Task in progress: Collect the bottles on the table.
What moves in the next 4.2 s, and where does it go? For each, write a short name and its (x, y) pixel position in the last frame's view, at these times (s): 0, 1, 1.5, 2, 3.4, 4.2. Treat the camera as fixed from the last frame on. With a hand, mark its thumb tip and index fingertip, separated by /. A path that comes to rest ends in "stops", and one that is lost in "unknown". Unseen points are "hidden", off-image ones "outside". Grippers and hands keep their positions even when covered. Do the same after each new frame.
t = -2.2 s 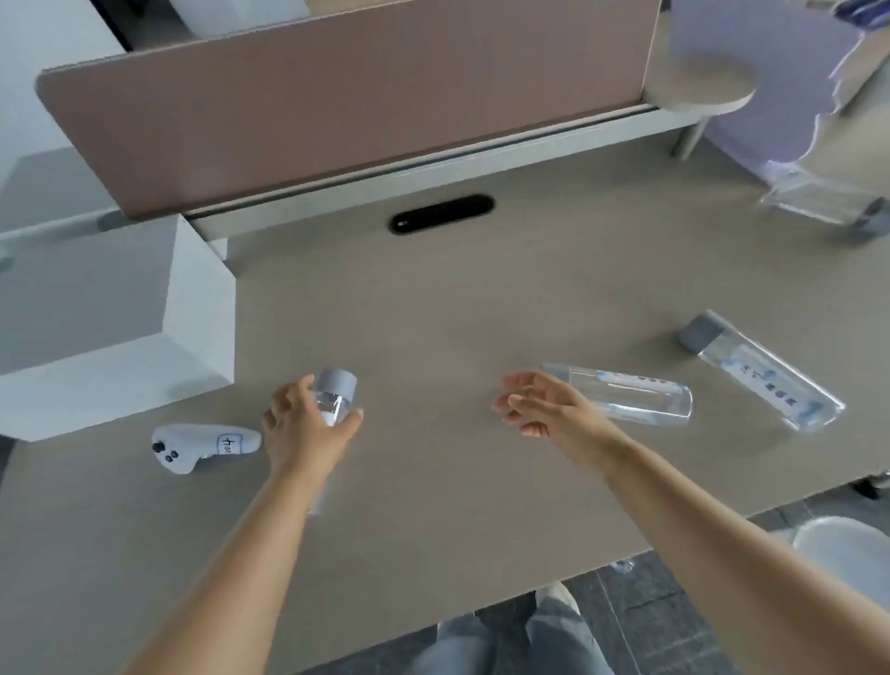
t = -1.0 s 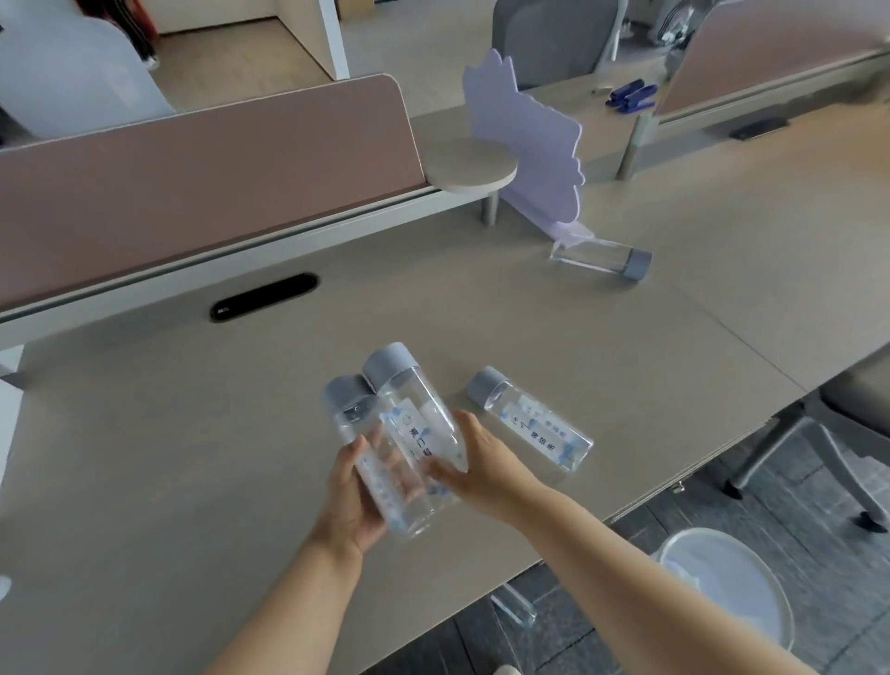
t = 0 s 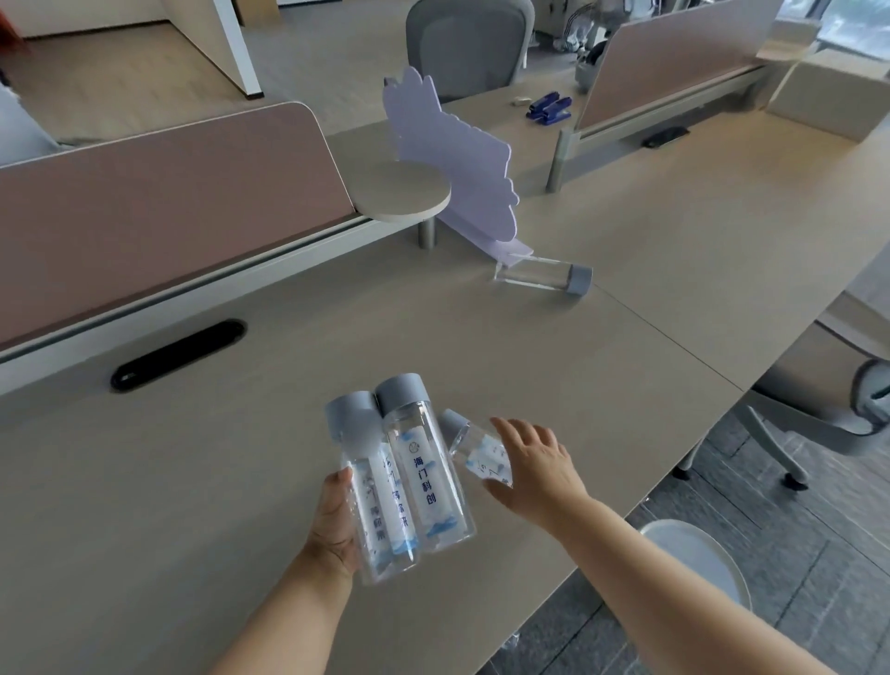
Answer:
clear bottle with grey cap: (373, 487) (463, 385) (532, 336) (508, 308) (511, 297) (501, 298)
clear bottle with grey cap: (426, 463) hidden hidden (541, 287) (549, 243) (535, 252)
clear bottle with grey cap: (487, 457) (504, 354) (551, 317) (545, 255) (520, 271) (508, 273)
left hand: (367, 475)/(403, 450) (466, 354)/(478, 346) (544, 320)/(529, 321) (491, 290)/(510, 281) (500, 288)/(509, 276) (497, 282)/(495, 284)
right hand: (484, 476)/(493, 414) (491, 358)/(512, 331) (546, 333)/(537, 310) (550, 247)/(519, 251) (544, 240)/(524, 239) (549, 292)/(536, 258)

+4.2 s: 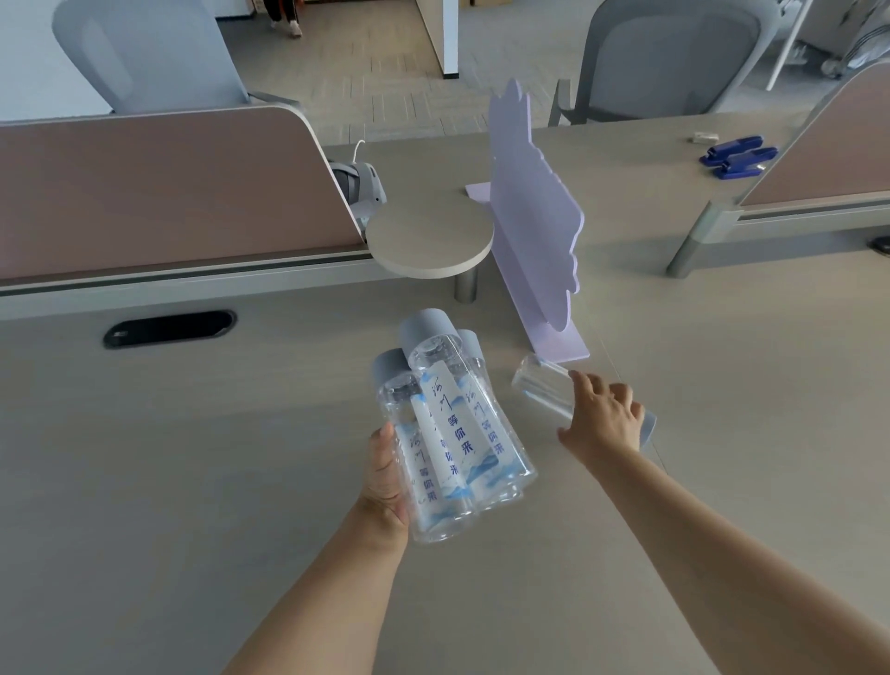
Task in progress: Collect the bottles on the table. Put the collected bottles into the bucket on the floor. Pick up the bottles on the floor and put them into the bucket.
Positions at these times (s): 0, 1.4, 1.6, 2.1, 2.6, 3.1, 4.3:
clear bottle with grey cap: (417, 448) outside outside outside outside hidden hidden
clear bottle with grey cap: (467, 406) outside outside outside outside hidden hidden
clear bottle with grey cap: (577, 399) outside outside outside outside hidden hidden
left hand: (409, 429)/(465, 403) outside outside outside outside outside outside
right hand: (569, 429)/(574, 373) outside outside outside outside outside outside

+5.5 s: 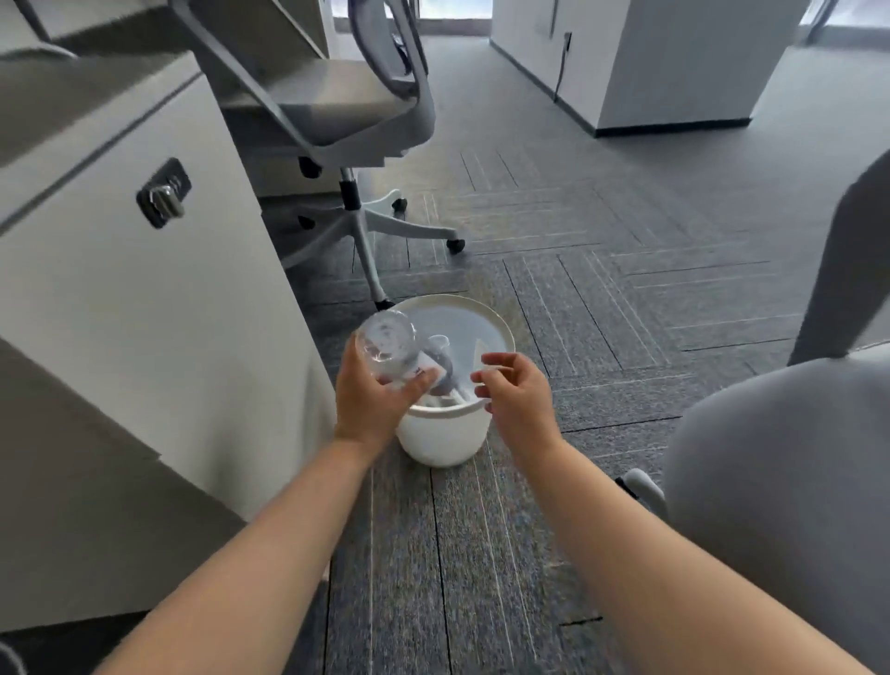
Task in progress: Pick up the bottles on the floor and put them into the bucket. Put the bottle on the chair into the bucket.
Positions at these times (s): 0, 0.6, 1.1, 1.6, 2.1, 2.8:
clear bottle with grey cap: hidden outside outside outside hidden (412, 223)
clear bottle with grey cap: hidden outside outside outside hidden (457, 137)
left hand: (437, 371)/(385, 329) (521, 325)/(502, 291) outside outside unknown
right hand: (486, 371)/(480, 363) (636, 331)/(637, 310) outside outside outside (447, 127)/(467, 149)

